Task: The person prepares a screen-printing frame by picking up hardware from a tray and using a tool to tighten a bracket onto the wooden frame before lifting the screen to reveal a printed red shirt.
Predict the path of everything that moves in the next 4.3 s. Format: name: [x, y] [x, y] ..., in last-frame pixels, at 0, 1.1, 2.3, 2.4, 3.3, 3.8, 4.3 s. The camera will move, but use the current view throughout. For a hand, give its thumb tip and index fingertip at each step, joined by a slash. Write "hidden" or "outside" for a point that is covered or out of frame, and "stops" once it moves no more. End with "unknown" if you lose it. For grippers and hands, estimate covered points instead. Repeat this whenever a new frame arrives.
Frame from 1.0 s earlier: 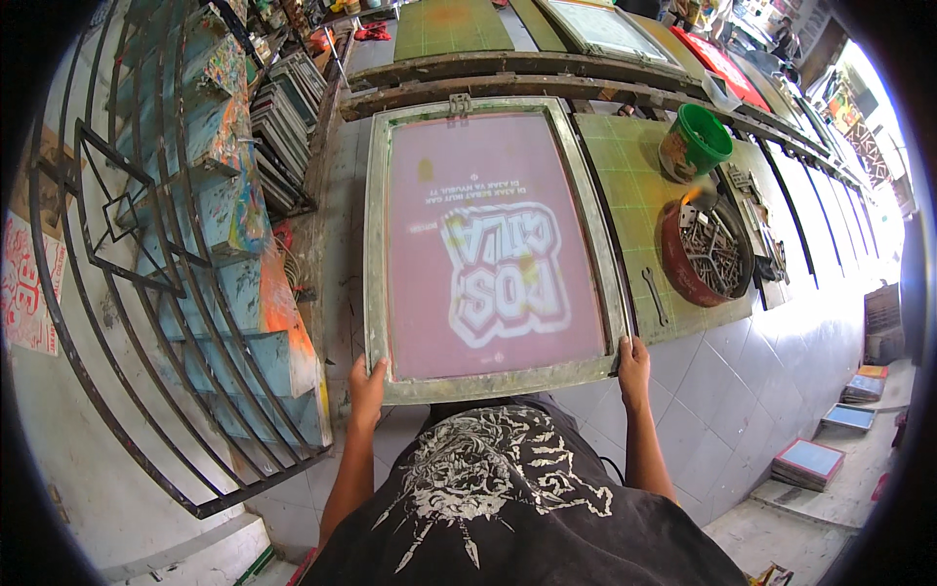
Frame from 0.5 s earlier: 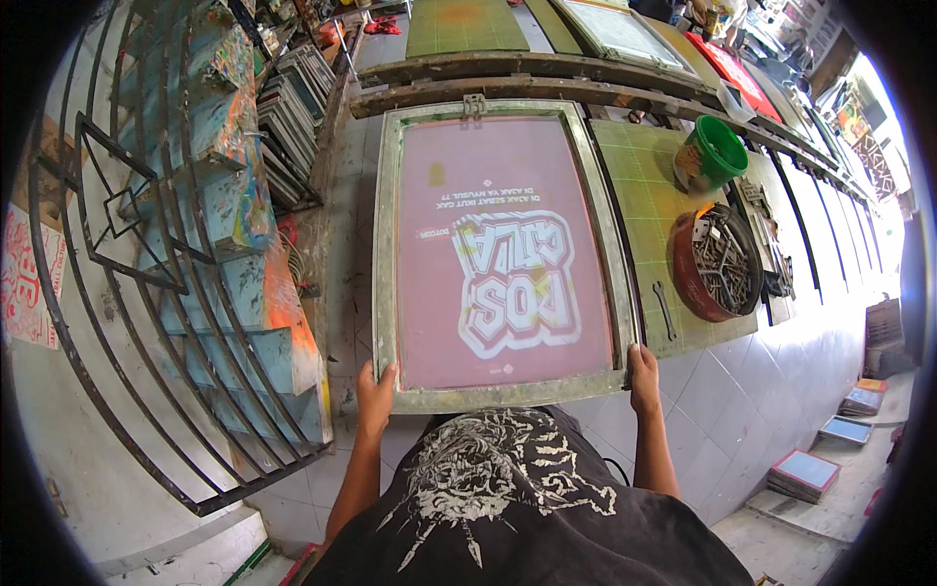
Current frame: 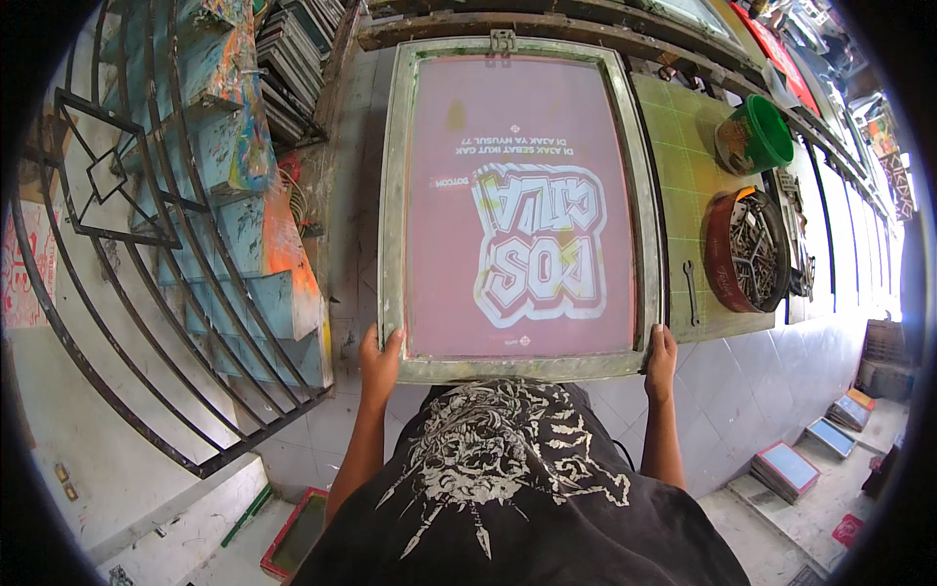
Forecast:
screen-printing frame with mesh: [520, 199] [515, 195] [520, 200] [520, 200] [538, 206] [623, 179] [707, 226]
left hand: [398, 331]/[397, 326] [490, 248]/[474, 197] [401, 331]/[398, 327] [402, 332]/[399, 326] [405, 329]/[396, 325] [452, 348]/[431, 335] [549, 409]/[517, 383]
right hand: [658, 326]/[648, 337] [663, 335]/[651, 345] [659, 322]/[649, 337] [659, 322]/[649, 337] [666, 329]/[661, 341] [726, 360]/[711, 359] [746, 400]/[736, 384]

